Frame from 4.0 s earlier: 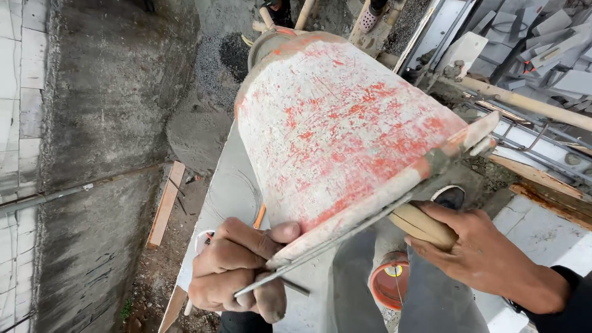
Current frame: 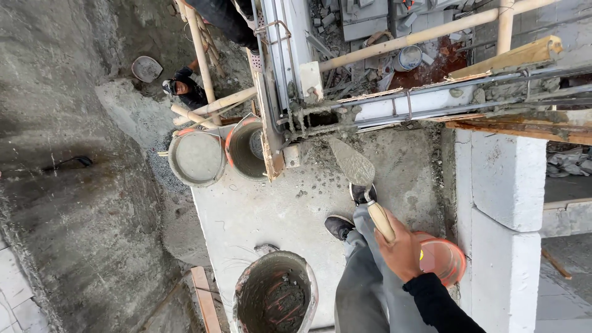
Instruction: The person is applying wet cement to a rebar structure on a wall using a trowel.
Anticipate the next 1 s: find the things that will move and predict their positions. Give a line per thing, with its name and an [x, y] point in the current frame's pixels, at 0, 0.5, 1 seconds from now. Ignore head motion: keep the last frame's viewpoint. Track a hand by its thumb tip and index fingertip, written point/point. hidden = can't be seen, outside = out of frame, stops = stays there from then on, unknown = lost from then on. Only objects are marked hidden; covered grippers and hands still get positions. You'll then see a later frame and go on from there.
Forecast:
trowel with wooden handle: [363, 183] [345, 180] [339, 190]
right hand: [375, 229]/[381, 206] [332, 225]/[349, 206] [341, 233]/[352, 217]

